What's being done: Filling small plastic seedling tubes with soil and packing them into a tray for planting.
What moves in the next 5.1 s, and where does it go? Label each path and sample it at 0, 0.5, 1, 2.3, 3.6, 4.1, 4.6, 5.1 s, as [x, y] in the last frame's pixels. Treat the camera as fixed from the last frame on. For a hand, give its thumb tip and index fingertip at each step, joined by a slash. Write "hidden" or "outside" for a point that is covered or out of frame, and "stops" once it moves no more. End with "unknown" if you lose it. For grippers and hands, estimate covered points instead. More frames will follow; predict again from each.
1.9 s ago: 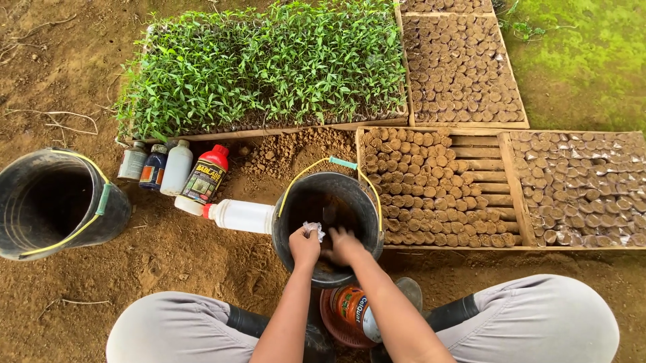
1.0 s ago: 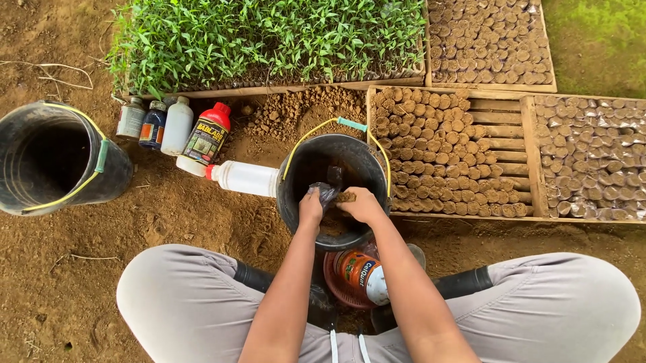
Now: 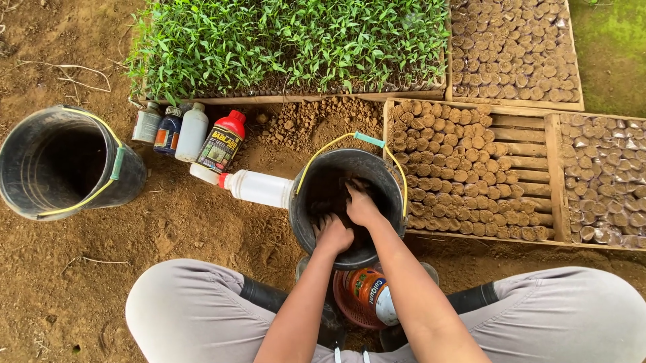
small clear plastic seedling tube: [353, 185] [354, 183] [352, 208] [368, 211] [360, 211] [340, 213] stops
left hand: [347, 230]/[333, 217] [342, 219]/[330, 206] [344, 197]/[336, 182] [368, 217]/[362, 208] [366, 222]/[359, 212] [345, 222]/[339, 212] stops
right hand: [348, 197]/[345, 182] [359, 188]/[357, 177] [360, 199]/[353, 189] [370, 192]/[374, 180] [364, 198]/[369, 187] [347, 226]/[349, 214] [349, 231]/[343, 226] [351, 203]/[347, 196]

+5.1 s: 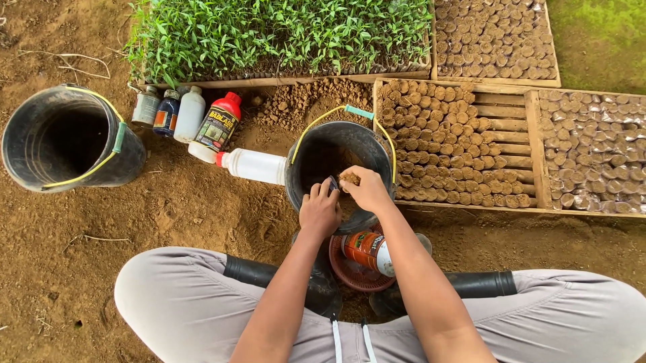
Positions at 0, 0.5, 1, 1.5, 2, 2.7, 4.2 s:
right hand: [345, 183]/[341, 177] [353, 192]/[337, 188] [361, 189]/[351, 183] [348, 208]/[343, 209] [339, 187]/[334, 180] [347, 191]/[337, 184] [351, 192]/[339, 191]

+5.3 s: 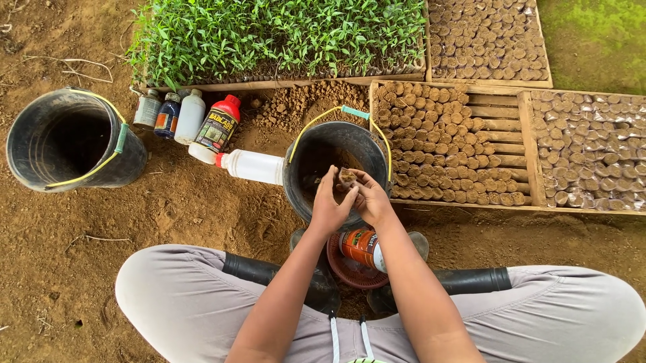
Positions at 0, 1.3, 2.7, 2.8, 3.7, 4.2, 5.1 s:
small clear plastic seedling tube: [345, 179] [337, 187] [338, 183] [338, 181] [346, 183] [345, 183] [340, 193]
left hand: [355, 192]/[332, 167] [345, 191]/[343, 176] [349, 187]/[340, 171] [349, 186]/[340, 168] [354, 191]/[349, 170] [352, 192]/[348, 171] [356, 195]/[355, 188]
right hand: [355, 180]/[350, 169] [345, 175]/[336, 189] [336, 206]/[343, 202] [338, 205]/[341, 196] [389, 135]/[368, 157] [383, 137]/[367, 163] [330, 158]/[338, 174]

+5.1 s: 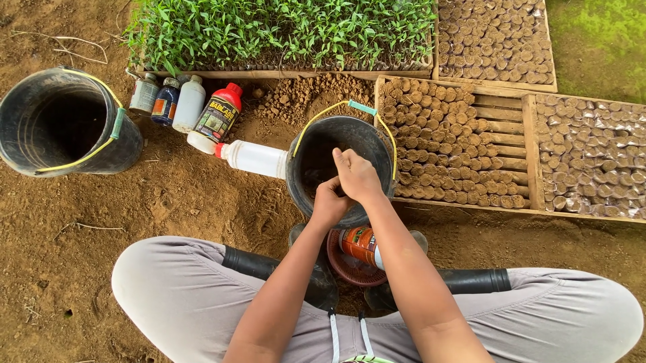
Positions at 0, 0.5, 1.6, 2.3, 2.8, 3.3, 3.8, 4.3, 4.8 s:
small clear plastic seedling tube: [341, 189] [344, 187] [350, 188] [374, 186] [471, 176] [506, 167] [496, 166] [503, 159] hidden
black soil bucket with yellow handle: [340, 171] [340, 171] [340, 171] [343, 169] [338, 173] [343, 168] [346, 164] [345, 166] [358, 163]
left hand: [357, 191]/[357, 184] [358, 189]/[357, 182] [350, 178]/[354, 177] [370, 166]/[369, 158] [402, 207]/[377, 180] [399, 201]/[376, 176] [398, 201]/[376, 176] [397, 201]/[372, 175] [358, 199]/[348, 186]
right hand: [333, 153]/[339, 169] [339, 144]/[343, 165] [380, 155]/[364, 159] [376, 198]/[373, 178] [459, 178]/[465, 172] [506, 159]/[508, 163] [496, 154]/[498, 164] [508, 146]/[509, 150] [389, 132]/[391, 123]

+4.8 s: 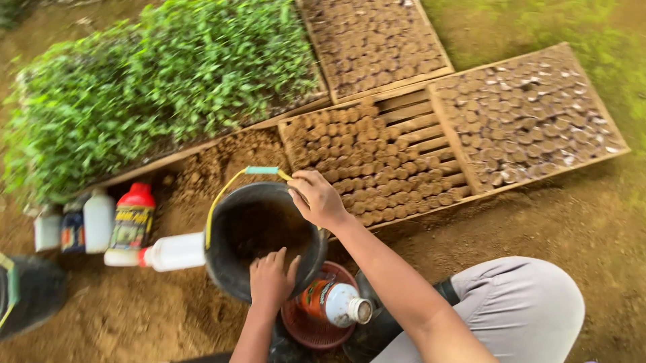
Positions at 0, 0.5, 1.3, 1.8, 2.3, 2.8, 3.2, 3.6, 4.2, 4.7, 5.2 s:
small clear plastic seedling tube: [247, 245] [247, 245] [247, 245] [244, 241] [260, 243] [278, 225] [283, 225] [281, 234] [276, 235] [270, 236] [266, 234]
black soil bucket with yellow handle: [265, 242] [263, 248] [248, 258] [244, 264] [237, 265] stops
left hand: [296, 259]/[282, 249] [280, 276]/[279, 286] [205, 271]/[196, 270] [194, 271]/[192, 268] [257, 251]/[241, 238] [270, 260]/[252, 242] [278, 265]/[263, 252] [292, 269]/[274, 252] [292, 273]/[275, 247] [289, 272]/[274, 252] [283, 268]/[266, 249]
right hand: [292, 191]/[290, 182] [271, 248]/[268, 242] [259, 248]/[259, 242] [254, 240]/[254, 238] [269, 237]/[268, 228] [288, 220]/[287, 207] [288, 218]/[290, 206] [287, 221]/[290, 211] [284, 223]/[286, 214] [283, 226]/[285, 218] [286, 229]/[284, 224]

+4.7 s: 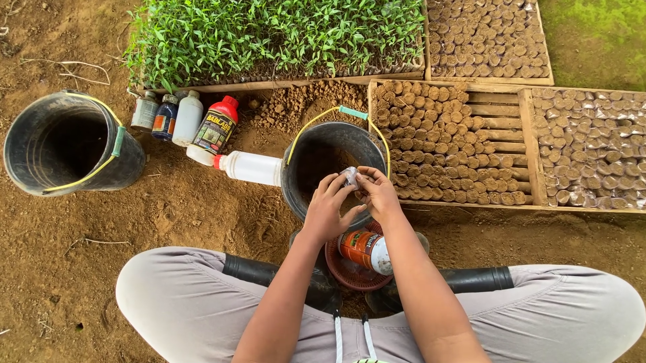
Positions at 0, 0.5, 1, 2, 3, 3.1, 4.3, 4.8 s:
small clear plastic seedling tube: [349, 176] [341, 177] [326, 187] [324, 185] [333, 188] [332, 189] [341, 181] [339, 182]
left hand: [362, 208]/[354, 187] [355, 205]/[343, 186] [337, 208]/[330, 194] [332, 209]/[329, 192] [339, 207]/[336, 197] [336, 207]/[338, 197] [340, 212]/[342, 192] [342, 210]/[340, 191]
right hand: [358, 174]/[359, 169] [354, 181]/[352, 177] [338, 202]/[344, 193] [340, 218]/[334, 212] [344, 186]/[337, 181] [349, 189]/[337, 186] [346, 179]/[343, 176] [348, 181]/[346, 179]

